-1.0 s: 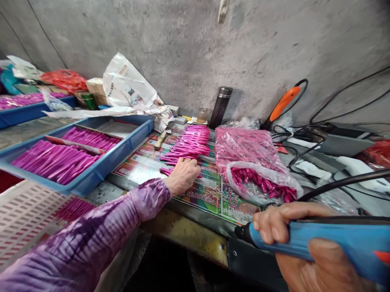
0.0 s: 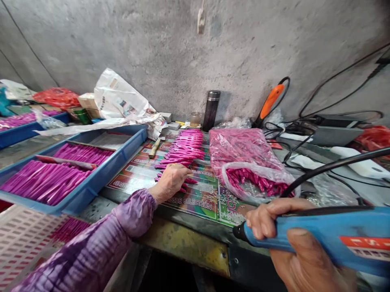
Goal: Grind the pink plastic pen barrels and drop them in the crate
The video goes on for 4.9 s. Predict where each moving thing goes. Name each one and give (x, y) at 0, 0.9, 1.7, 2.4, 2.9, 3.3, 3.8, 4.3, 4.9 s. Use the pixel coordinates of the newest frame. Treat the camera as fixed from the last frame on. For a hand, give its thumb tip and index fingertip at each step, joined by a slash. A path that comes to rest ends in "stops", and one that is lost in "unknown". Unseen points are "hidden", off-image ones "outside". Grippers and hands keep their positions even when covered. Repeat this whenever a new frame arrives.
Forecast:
blue corded rotary tool: (317, 234) (313, 227) (313, 220) (305, 219) (313, 221) (319, 221) (328, 226) (335, 230) (338, 233)
pink plastic pen barrel: hidden hidden (197, 209) (213, 218) (211, 218) (212, 218) stops
left hand: (188, 176)/(191, 176) (188, 176)/(189, 179) (204, 210)/(208, 210) (216, 215)/(213, 223) (215, 216)/(216, 219) (216, 216)/(213, 222) (216, 222)/(215, 227) (218, 220)/(216, 223) (220, 223)/(216, 223)
right hand: (290, 218)/(275, 217) (287, 214)/(274, 206) (291, 203)/(277, 202) (312, 207)/(283, 201) (316, 210)/(281, 203) (311, 206)/(282, 202) (324, 214)/(291, 206) (322, 212)/(291, 206) (325, 216)/(293, 210)

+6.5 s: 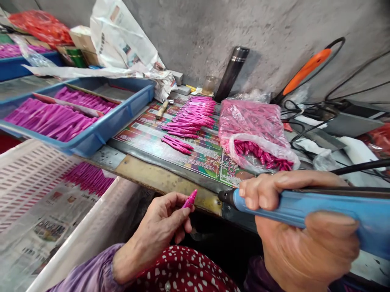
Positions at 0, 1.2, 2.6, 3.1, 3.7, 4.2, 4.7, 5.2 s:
blue corded rotary tool: (308, 209) (260, 213) (237, 207) (231, 208) (215, 198) (245, 206) (309, 195) (310, 180)
pink plastic pen barrel: (186, 208) (189, 217) (190, 214) (192, 214) (193, 213) (191, 214) (160, 167) (133, 144)
left hand: (200, 205)/(193, 211) (204, 211)/(199, 216) (203, 211)/(199, 215) (201, 211)/(200, 215) (201, 211)/(199, 216) (200, 211)/(197, 216) (164, 169)/(165, 170) (133, 143)/(134, 145)
right hand: (332, 204)/(284, 188) (308, 208)/(254, 197) (260, 189)/(235, 195) (256, 186)/(236, 192) (228, 187)/(213, 188) (291, 208)/(242, 192) (328, 183)/(288, 180) (298, 168)/(273, 165)

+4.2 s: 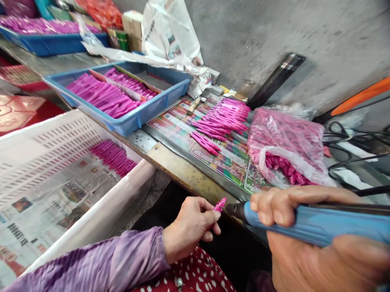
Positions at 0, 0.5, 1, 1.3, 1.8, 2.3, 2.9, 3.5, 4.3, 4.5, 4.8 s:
blue corded rotary tool: (311, 222) (385, 231) (381, 216) (354, 210) (356, 212) (363, 216) (379, 213) (371, 212) (376, 210) (379, 208) (382, 203)
pink plastic pen barrel: (213, 213) (193, 161) (164, 133) stops
pink plastic pen barrel: (204, 145) (204, 145) (204, 145) (204, 145) (205, 147) (214, 153) (229, 178) (233, 187) stops
left hand: (218, 213)/(216, 217) (192, 163)/(191, 165) (163, 132)/(162, 134) (188, 139)/(191, 139) (206, 150)/(204, 152) (213, 155)/(211, 157) (228, 181)/(234, 182) (234, 188)/(227, 194) (233, 190)/(235, 191) (231, 191)/(236, 191) (230, 192)/(234, 191)
right hand: outside/(300, 207) outside/(351, 208) (371, 198)/(325, 188) (343, 194)/(324, 188) (342, 196)/(325, 192) (342, 197)/(329, 194) outside/(344, 193) outside/(375, 203) unknown

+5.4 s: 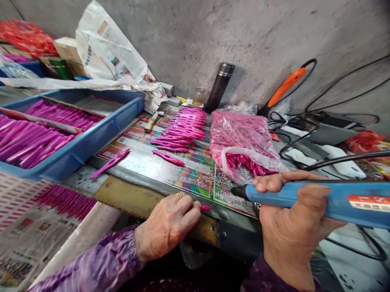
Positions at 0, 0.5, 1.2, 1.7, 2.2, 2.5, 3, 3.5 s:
blue corded rotary tool: (314, 199) (319, 200) (295, 210) (300, 211) (302, 216) (317, 229) (333, 275) outside
pink plastic pen barrel: (195, 208) (195, 207) (197, 210) (197, 210) (196, 211) (197, 209) (185, 228) (177, 254)
left hand: (196, 212)/(200, 210) (195, 210)/(198, 215) (195, 214)/(197, 218) (197, 212)/(204, 205) (196, 213)/(202, 209) (194, 211)/(201, 209) (195, 227)/(195, 229) (194, 245)/(186, 246)
right hand: (309, 180)/(288, 181) (303, 179)/(286, 180) outside/(288, 193) outside/(291, 196) outside/(303, 198) unknown

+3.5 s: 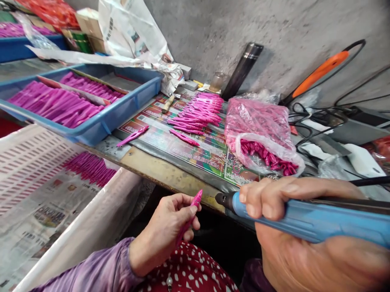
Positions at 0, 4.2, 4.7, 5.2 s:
blue corded rotary tool: (308, 217) hidden (289, 191) (314, 188)
pink plastic pen barrel: (191, 213) (143, 144) (137, 137) (137, 137)
left hand: (208, 206)/(198, 210) (146, 144)/(147, 147) (175, 140)/(178, 141) (191, 143)/(189, 147)

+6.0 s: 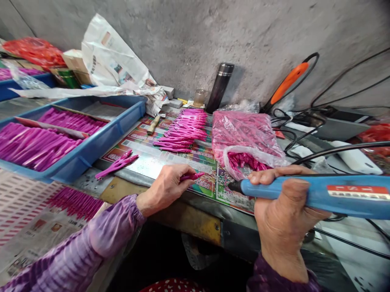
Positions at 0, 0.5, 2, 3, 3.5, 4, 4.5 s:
blue corded rotary tool: (311, 192) (316, 198) (359, 213) (369, 221) (374, 227) (375, 230) (377, 231)
pink plastic pen barrel: (190, 176) (207, 192) (213, 192) stops
left hand: (193, 180)/(196, 180) (210, 192)/(209, 197) (214, 192)/(215, 194) (213, 192)/(212, 196) (216, 194)/(212, 198) (215, 194)/(211, 198) (212, 193)/(211, 198)
right hand: (291, 174)/(284, 177) (313, 181)/(294, 182) outside/(305, 188) outside/(321, 193) outside/(326, 197) outside/(326, 200) outside/(324, 201)

